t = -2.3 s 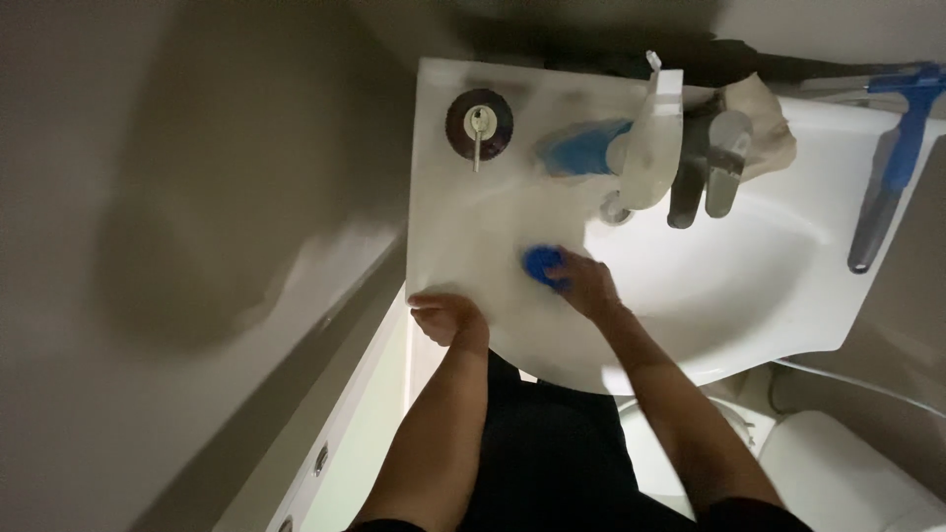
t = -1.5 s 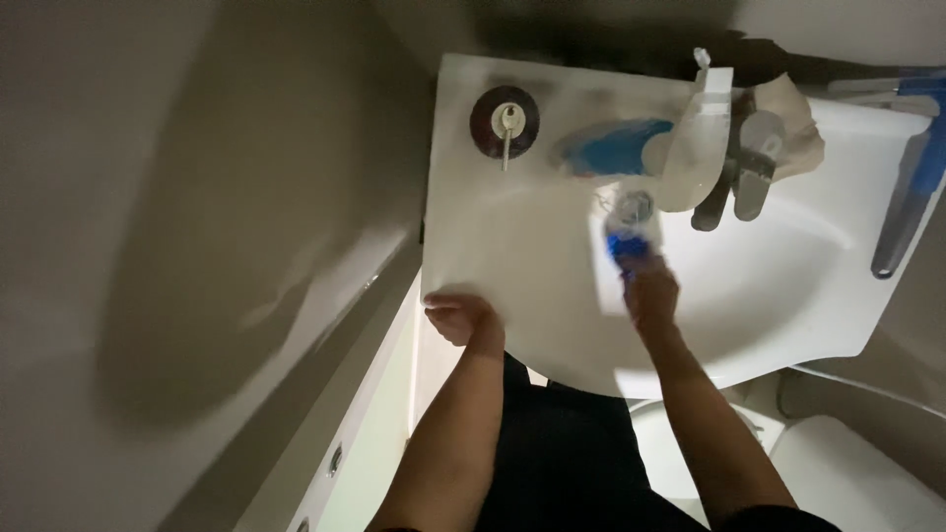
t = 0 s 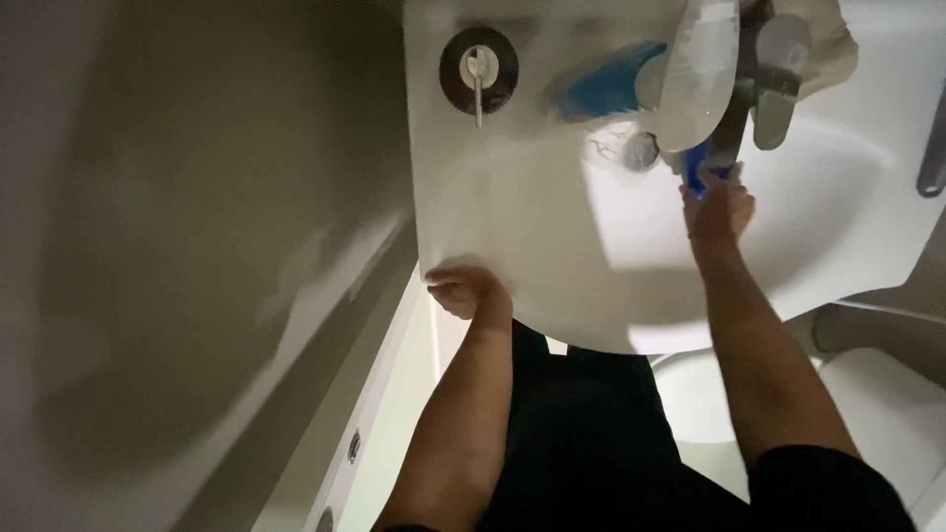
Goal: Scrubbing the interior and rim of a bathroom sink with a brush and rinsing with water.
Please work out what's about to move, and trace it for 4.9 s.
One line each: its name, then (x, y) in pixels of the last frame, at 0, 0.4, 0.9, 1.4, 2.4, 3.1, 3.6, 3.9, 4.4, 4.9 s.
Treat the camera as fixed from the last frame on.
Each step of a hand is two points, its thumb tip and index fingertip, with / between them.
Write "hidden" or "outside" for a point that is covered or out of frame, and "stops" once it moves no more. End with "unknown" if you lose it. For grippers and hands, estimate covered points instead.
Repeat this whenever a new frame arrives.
blue scrub brush: (705, 168) (570, 189) (650, 222) (545, 248) (579, 272) (704, 283) (759, 273) (786, 266) (849, 189) (744, 241)
left hand: (426, 274)/(438, 276) (427, 277)/(440, 281) (428, 279)/(438, 282) (425, 277)/(439, 280) (435, 268)/(441, 273) (429, 279)/(439, 279) (406, 304)/(419, 300) (437, 276)/(411, 275) (514, 258)/(495, 256) (569, 254)/(501, 265)
right hand: (680, 190)/(690, 175) (556, 210)/(563, 192) (663, 238)/(658, 232) (554, 275)/(550, 259) (596, 289)/(583, 274) (683, 310)/(693, 304) (726, 297)/(740, 281) (762, 287)/(771, 267) (840, 215)/(834, 205) (761, 254)/(749, 243)

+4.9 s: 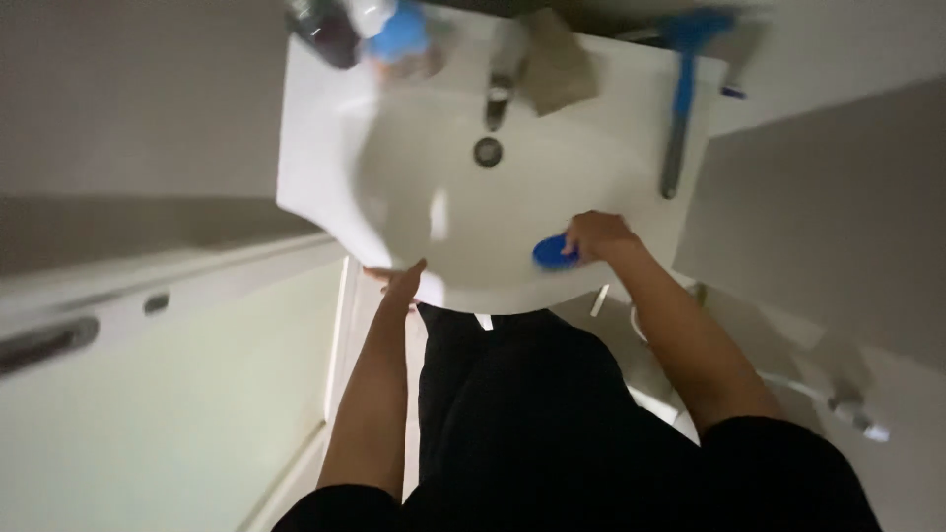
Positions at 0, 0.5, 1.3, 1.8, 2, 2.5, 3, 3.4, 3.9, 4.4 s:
blue scrub brush: (559, 251) (502, 256) (504, 265) (471, 258) (508, 242) (470, 182) (468, 171) (468, 161) (469, 167) (472, 175)
left hand: (425, 259)/(371, 268) (431, 257)/(375, 268) (435, 257)/(378, 272) (431, 270)/(370, 279) (426, 260)/(363, 269) (431, 189)/(427, 182) (461, 227)/(465, 226) (430, 181)/(428, 177) (435, 188)/(434, 172) (438, 185)/(436, 170)
right hand: (571, 262)/(563, 253) (517, 273)/(512, 261) (507, 283)/(503, 266) (485, 283)/(488, 272) (517, 265)/(519, 255) (479, 208)/(476, 192) (481, 199)/(479, 187) (481, 192)/(462, 167) (484, 195)/(476, 176) (493, 195)/(481, 179)

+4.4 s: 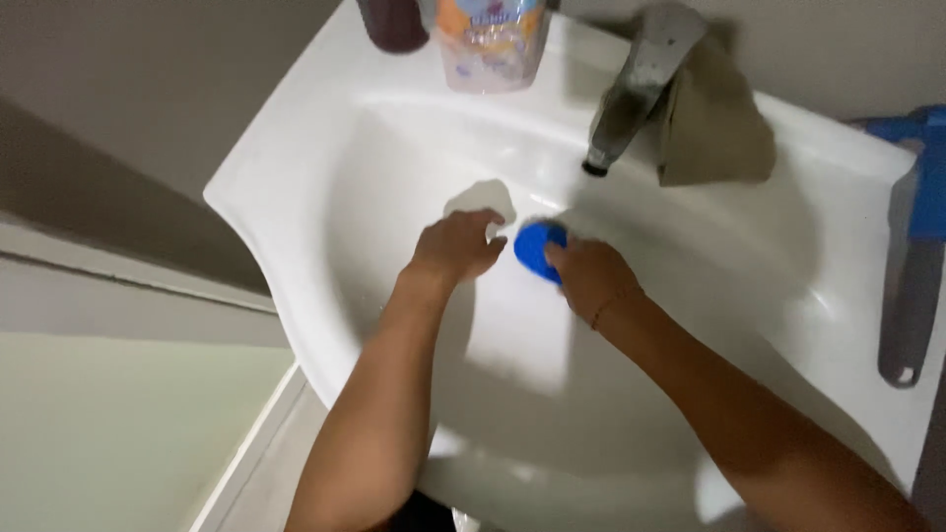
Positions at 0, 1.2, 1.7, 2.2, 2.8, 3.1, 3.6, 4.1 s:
blue scrub brush: (542, 250) (547, 286) (544, 379) (571, 280) (571, 280) (571, 280) (574, 276) (545, 248)
left hand: (495, 241)/(496, 225) (495, 223)/(494, 209) (489, 223)/(490, 210) (526, 235)/(545, 210) (568, 180)/(582, 181) (507, 153)/(528, 173) (588, 202)/(592, 206) (555, 178)/(545, 209)
right hand: (564, 287)/(553, 260) (571, 326)/(564, 304) (592, 403)/(567, 387) (675, 166)/(634, 129) (569, 238)/(564, 243) (529, 152)/(523, 164) (619, 289)/(601, 249) (542, 278)/(586, 246)

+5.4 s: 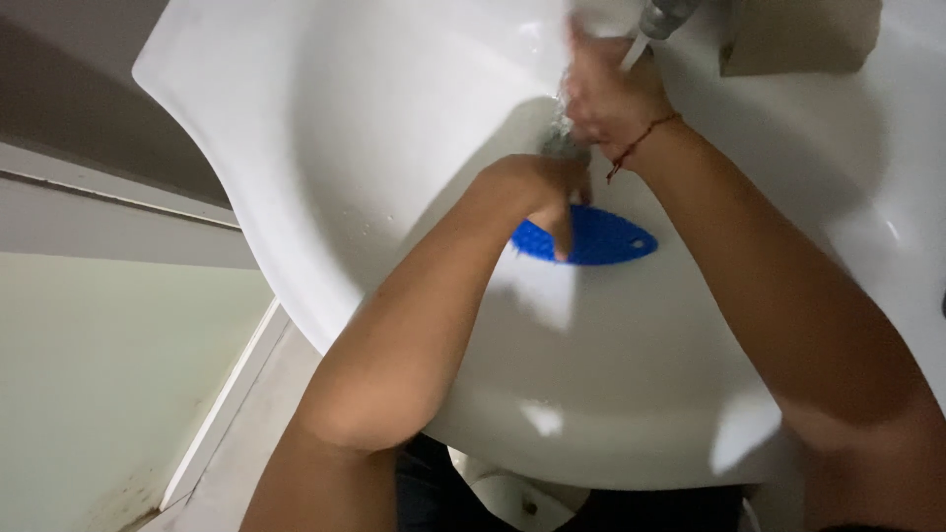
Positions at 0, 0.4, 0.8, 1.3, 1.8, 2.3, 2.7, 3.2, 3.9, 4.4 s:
blue scrub brush: (582, 235) (615, 183) (615, 183) (597, 172) (616, 209) (582, 201) (586, 213) (549, 142) (590, 123) (552, 227)
left hand: (554, 261)/(578, 202) (595, 128)/(599, 137) (631, 85)/(623, 123) (583, 109)/(575, 121) (570, 195)/(562, 202) (548, 145)/(541, 122) (518, 89)/(522, 80) (522, 45)/(527, 58) (548, 85)/(552, 80) (526, 106)/(531, 101)
right hand: (567, 35)/(559, 79) (570, 64)/(551, 88) (629, 115)/(622, 140) (610, 203)/(589, 149) outside/(787, 34) (602, 241)/(562, 199) (605, 249)/(577, 199) (543, 154)/(540, 128) (592, 169)/(590, 128) (566, 254)/(549, 228)

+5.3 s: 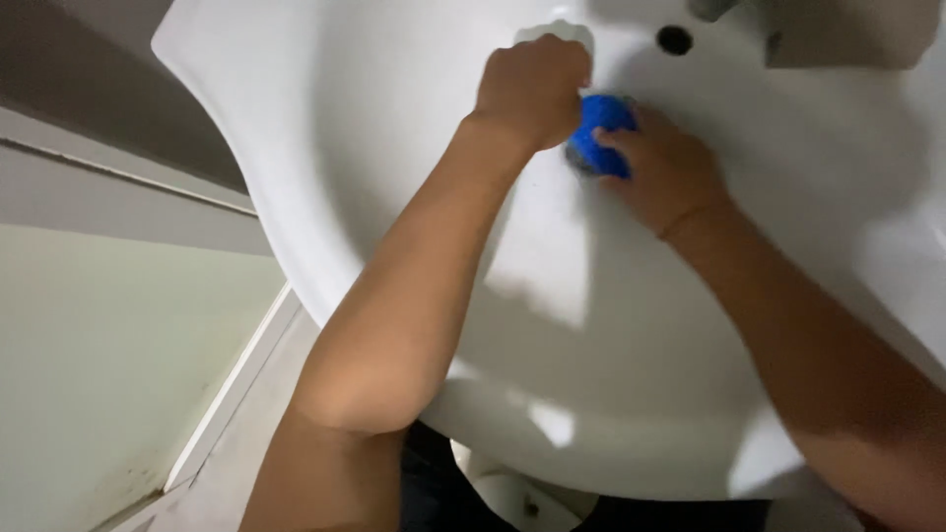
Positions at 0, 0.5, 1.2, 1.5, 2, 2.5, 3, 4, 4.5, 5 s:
blue scrub brush: (603, 134) (607, 253) (562, 216) (585, 123) (568, 287) (596, 118) (579, 133) (631, 303) (635, 246) (635, 246)
left hand: (551, 100)/(564, 95) (541, 81)/(551, 81) (544, 90)/(548, 86) (533, 88)/(539, 81) (532, 91)/(532, 95) (530, 97)/(532, 98) (532, 89)/(526, 86) (523, 92)/(523, 92) (523, 91)/(522, 92) (531, 101)/(530, 98)
right hand: (612, 182)/(604, 139) (659, 277)/(614, 252) (603, 234)/(571, 217) (586, 189)/(587, 126) (614, 341)/(571, 292) (600, 172)/(604, 114) (591, 168)/(567, 120) (624, 276)/(617, 261) (613, 203)/(608, 164) (606, 221)/(596, 154)

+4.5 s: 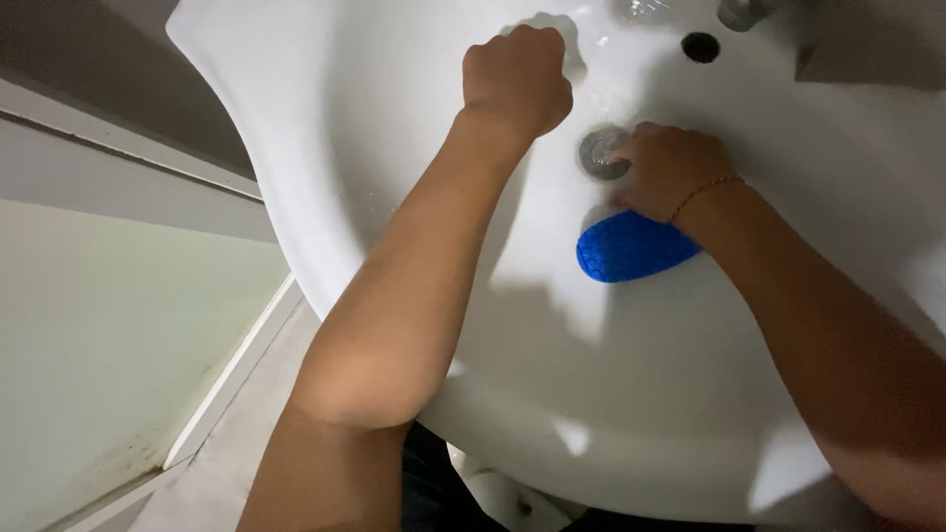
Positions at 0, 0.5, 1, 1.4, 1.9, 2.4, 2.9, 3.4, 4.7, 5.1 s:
blue scrub brush: (639, 245) (639, 245) (639, 245) (639, 245) (639, 245) (639, 245) (639, 245) (639, 245) (597, 121) (601, 165)
left hand: (533, 82)/(533, 83) (542, 93)/(541, 89) (562, 136)/(559, 120) (552, 143)/(551, 120) (550, 141)/(545, 119) (543, 142)/(545, 121) (542, 144)/(543, 118) (532, 142)/(546, 117) (520, 136)/(541, 111) (519, 139)/(516, 138)
right hand: (622, 200)/(619, 161) (615, 219)/(607, 150) (599, 193)/(596, 141) (609, 193)/(601, 142) (609, 205)/(607, 135) (607, 214)/(604, 139) (609, 217)/(608, 140) (612, 222)/(615, 142) (588, 164)/(606, 84) (590, 191)/(601, 127)

